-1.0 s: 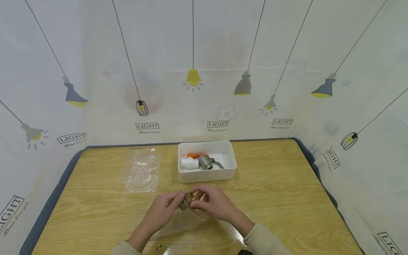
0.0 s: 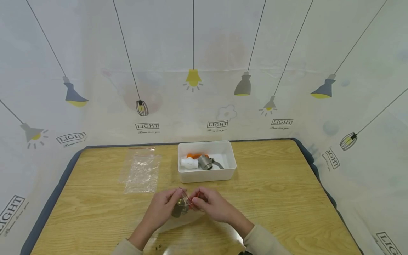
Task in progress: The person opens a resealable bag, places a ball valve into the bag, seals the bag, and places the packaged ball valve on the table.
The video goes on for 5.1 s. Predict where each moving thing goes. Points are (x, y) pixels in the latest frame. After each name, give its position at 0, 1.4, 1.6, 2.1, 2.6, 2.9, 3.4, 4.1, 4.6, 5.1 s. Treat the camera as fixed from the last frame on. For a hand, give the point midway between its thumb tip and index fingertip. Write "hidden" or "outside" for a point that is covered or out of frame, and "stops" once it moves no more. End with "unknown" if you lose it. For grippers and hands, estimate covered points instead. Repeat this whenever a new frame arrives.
metal ball valve with red handle: (182, 205) (176, 220) (177, 222) (178, 219) stops
right hand: (192, 196) (189, 198) (189, 200) (188, 199) (195, 195) (204, 186) (201, 194) (196, 192) (188, 191) (187, 192)

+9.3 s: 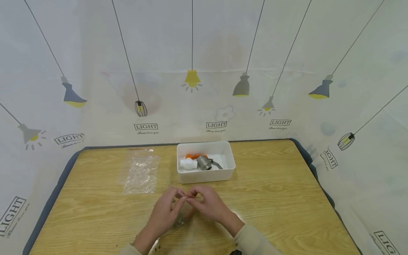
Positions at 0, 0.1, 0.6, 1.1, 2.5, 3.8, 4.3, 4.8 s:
left hand: (187, 194) (188, 195) (188, 196) (189, 198) (189, 201) (188, 200) (186, 200) (192, 203)
right hand: (188, 196) (188, 196) (189, 198) (189, 199) (188, 202) stops

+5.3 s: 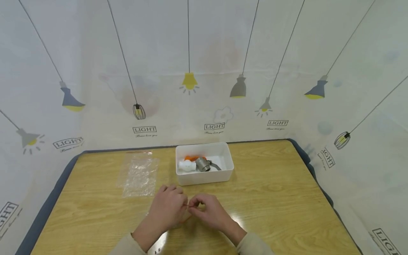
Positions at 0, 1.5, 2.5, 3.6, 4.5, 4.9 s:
clear resealable bag with red strip: (187, 218) (192, 217) (191, 216) (192, 214) (186, 214) (180, 212)
left hand: (186, 201) (190, 203) (191, 202) (192, 201) (187, 199) (182, 193)
right hand: (190, 204) (195, 205) (197, 204) (200, 203) stops

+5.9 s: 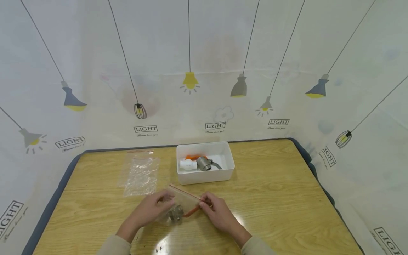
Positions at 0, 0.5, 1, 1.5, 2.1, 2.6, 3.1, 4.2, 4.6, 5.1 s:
metal ball valve with red handle: (180, 214) (180, 214) (180, 214) (182, 213) (189, 205) (208, 210) (235, 224) (261, 202) (262, 198) (262, 198)
clear resealable bag with red strip: (177, 209) (177, 208) (177, 208) (178, 208) (181, 205) (192, 208) (226, 211) (251, 190) stops
left hand: (178, 195) (178, 189) (177, 187) (179, 189) (173, 185) (176, 187) (168, 186) (160, 190) (159, 191) (160, 197)
right hand: (200, 199) (200, 198) (201, 199) (200, 198) (203, 191) (213, 191) (239, 186) (264, 167) (262, 163) (267, 160)

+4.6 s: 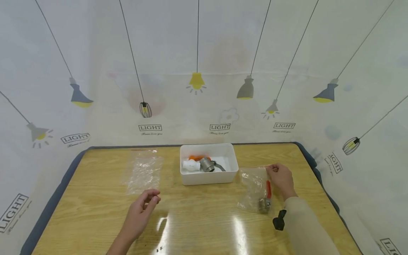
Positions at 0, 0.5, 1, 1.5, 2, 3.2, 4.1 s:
clear resealable bag with red strip: (145, 173) (145, 173) (145, 173) (145, 173) (145, 173) (141, 194) (168, 206)
left hand: (162, 191) (162, 197) (159, 191) (164, 176) (164, 174) (167, 180) (161, 188)
right hand: (266, 166) (272, 164) (242, 176) (203, 204) (196, 206) (199, 207) (204, 200)

